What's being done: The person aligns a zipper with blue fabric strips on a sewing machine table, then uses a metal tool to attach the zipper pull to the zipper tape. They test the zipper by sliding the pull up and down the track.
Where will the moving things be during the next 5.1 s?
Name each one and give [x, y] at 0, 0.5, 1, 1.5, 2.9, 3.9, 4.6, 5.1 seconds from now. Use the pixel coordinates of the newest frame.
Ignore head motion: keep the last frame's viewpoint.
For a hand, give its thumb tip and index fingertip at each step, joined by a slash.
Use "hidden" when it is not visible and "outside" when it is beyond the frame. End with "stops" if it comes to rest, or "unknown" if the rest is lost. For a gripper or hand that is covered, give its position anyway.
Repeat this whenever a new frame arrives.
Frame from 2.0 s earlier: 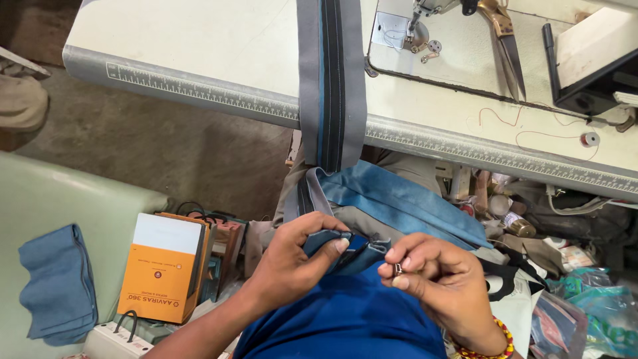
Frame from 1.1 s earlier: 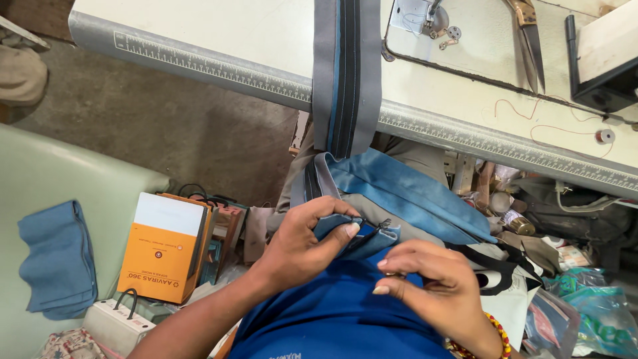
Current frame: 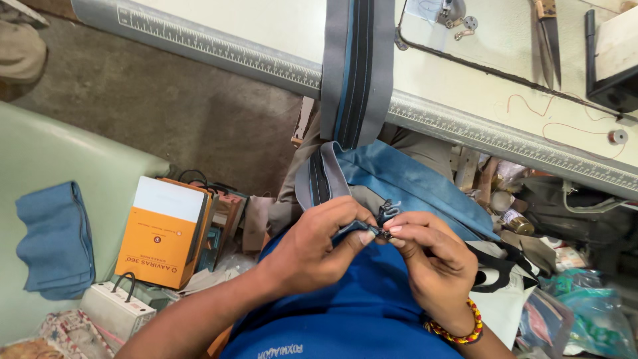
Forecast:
small metal zipper pull: [385, 234] [389, 235] [387, 231] [391, 232] [388, 224] [364, 219] [353, 205] [358, 210]
left hand: [367, 239]/[369, 231] [376, 240]/[375, 226] [373, 241]/[378, 227] [377, 244]/[379, 226] [377, 237]/[379, 222] [359, 218]/[356, 216] [347, 199]/[344, 199] [350, 203]/[346, 201]
right hand: [394, 238]/[394, 233] [399, 236]/[400, 232] [400, 234]/[398, 230] [402, 233]/[402, 229] [394, 234]/[400, 225] [388, 231]/[432, 201] [368, 218]/[368, 211] [365, 233]/[367, 225]

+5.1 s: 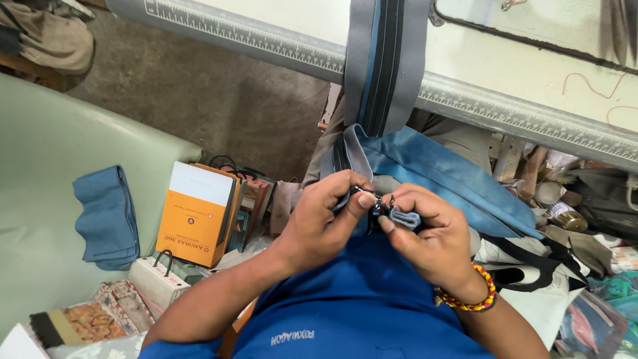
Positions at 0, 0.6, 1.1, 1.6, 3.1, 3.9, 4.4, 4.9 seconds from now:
small metal zipper pull: [380, 203] [387, 214] [391, 212] [391, 206] [386, 226] [392, 228] [400, 240] [399, 248]
left hand: [371, 196]/[367, 193] [381, 206]/[374, 204] [383, 205]/[382, 204] [378, 203]/[374, 204] [381, 223]/[376, 215] [386, 226]/[380, 215] [394, 242]/[388, 230] [391, 246]/[384, 240]
right hand: [387, 227]/[389, 219] [397, 233]/[396, 219] [400, 225]/[406, 218] [398, 218]/[393, 210] [392, 231]/[396, 222] [391, 233]/[397, 217] [398, 237]/[406, 230] [396, 246]/[404, 239]

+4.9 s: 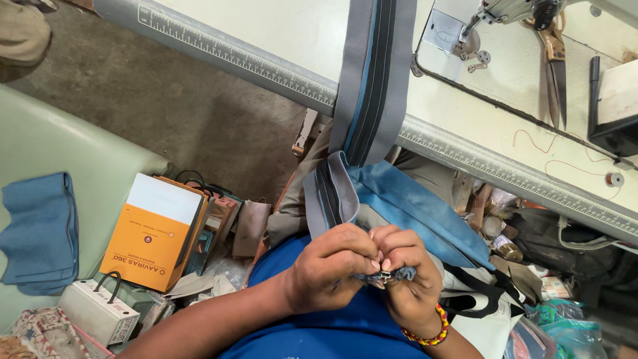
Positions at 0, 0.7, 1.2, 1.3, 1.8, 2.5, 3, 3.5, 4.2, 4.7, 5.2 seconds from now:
small metal zipper pull: [382, 276] [380, 284] [378, 273] [378, 270] [374, 256] [369, 245] [370, 243] [375, 243] [376, 241] [379, 259] [384, 271]
left hand: [373, 274]/[369, 268] [369, 271]/[376, 272] [363, 263]/[375, 262] [365, 263]/[374, 259] [368, 255]/[373, 248] [362, 242]/[363, 238] [364, 242]/[362, 239] [368, 243]/[368, 239] [371, 241]/[369, 235] [375, 253]/[371, 250] [378, 268]/[375, 265]
right hand: [380, 274]/[386, 267] [379, 276]/[390, 269] [381, 266]/[388, 262] [380, 268]/[387, 262] [376, 263]/[381, 248] [377, 257]/[411, 255] [380, 249]/[407, 230] [385, 241]/[418, 251] [383, 243]/[406, 225] [388, 252]/[422, 245] [390, 259]/[420, 245]

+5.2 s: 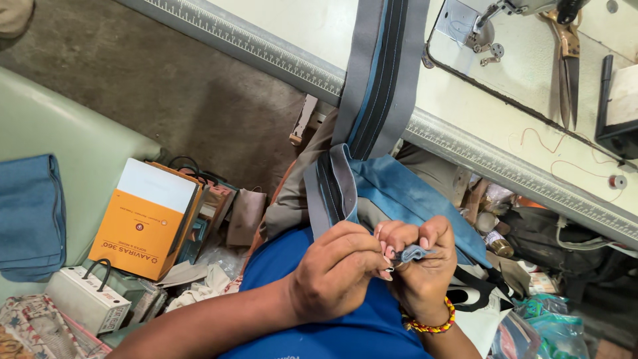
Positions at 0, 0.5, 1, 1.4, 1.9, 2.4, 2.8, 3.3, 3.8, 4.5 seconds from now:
long grey and blue fabric strip with black zipper: [362, 146] [361, 145] [363, 143] [366, 146] [369, 153] [367, 161] [368, 164] [367, 161] [365, 158] [365, 156]
small metal zipper pull: [389, 269] [395, 282] [392, 269] [394, 261] [397, 244] [409, 251] [417, 248] [402, 223] [398, 217] [393, 232]
left hand: [382, 266]/[380, 264] [386, 278]/[387, 272] [392, 273]/[387, 263] [388, 267]/[388, 254] [388, 245]/[394, 239] [402, 257]/[406, 246] [408, 254]/[407, 246] [393, 229]/[402, 214] [385, 221]/[390, 214] [385, 240]/[391, 227]
right hand: [395, 257]/[424, 243] [391, 259]/[424, 245] [399, 272]/[415, 253] [397, 265]/[406, 251] [399, 261]/[410, 243] [409, 256]/[423, 241] [420, 244]/[429, 238] [409, 224]/[416, 219] [400, 230]/[427, 203] [400, 241]/[417, 225]

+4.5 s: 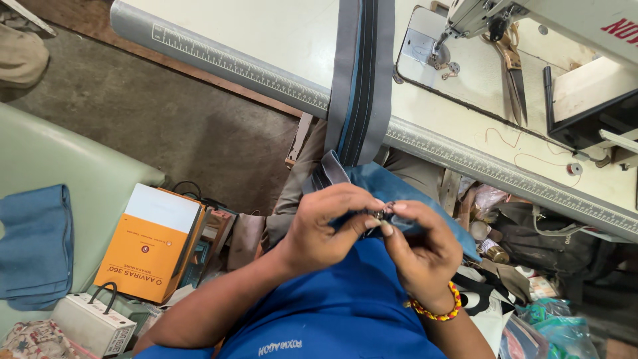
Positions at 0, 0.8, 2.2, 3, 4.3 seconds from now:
small metal zipper pull: [380, 214] [377, 251] [377, 256] [367, 264] [372, 256]
left hand: [373, 219]/[376, 206] [368, 245]/[376, 236] [367, 249]/[378, 244] [359, 249]/[356, 248] [362, 249]/[362, 246]
right hand: [388, 226]/[400, 208] [386, 251]/[386, 245] [376, 250]/[385, 246] [369, 266]/[378, 262] [370, 260]/[397, 252]

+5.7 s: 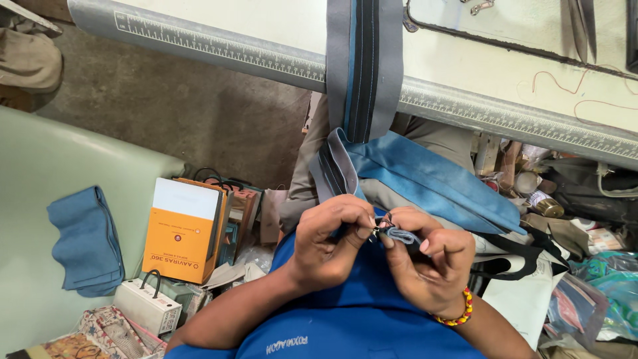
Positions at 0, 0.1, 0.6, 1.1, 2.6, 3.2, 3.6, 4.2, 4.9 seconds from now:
long grey and blue fabric strip with black zipper: [358, 130] [357, 128] [356, 128] [356, 127] [379, 153] [374, 102] [369, 103] [367, 113] [363, 104]
small metal zipper pull: [376, 230] [379, 233] [387, 257] [388, 259] [491, 292] [460, 220] [443, 182] hidden hidden
left hand: [372, 224]/[366, 222] [373, 227]/[368, 226] [373, 247]/[373, 253] [380, 251]/[377, 253] [488, 303]/[495, 296] [479, 203]/[476, 205] [432, 192]/[461, 140] [405, 176]/[365, 199] [400, 153]/[368, 176]
right hand: [387, 242]/[428, 241] [389, 242]/[427, 241] [390, 251]/[408, 253] [388, 252]/[397, 253] [518, 232]/[523, 260] [490, 175]/[501, 178] [436, 194]/[455, 165] [428, 202]/[448, 198] [412, 184]/[423, 184]

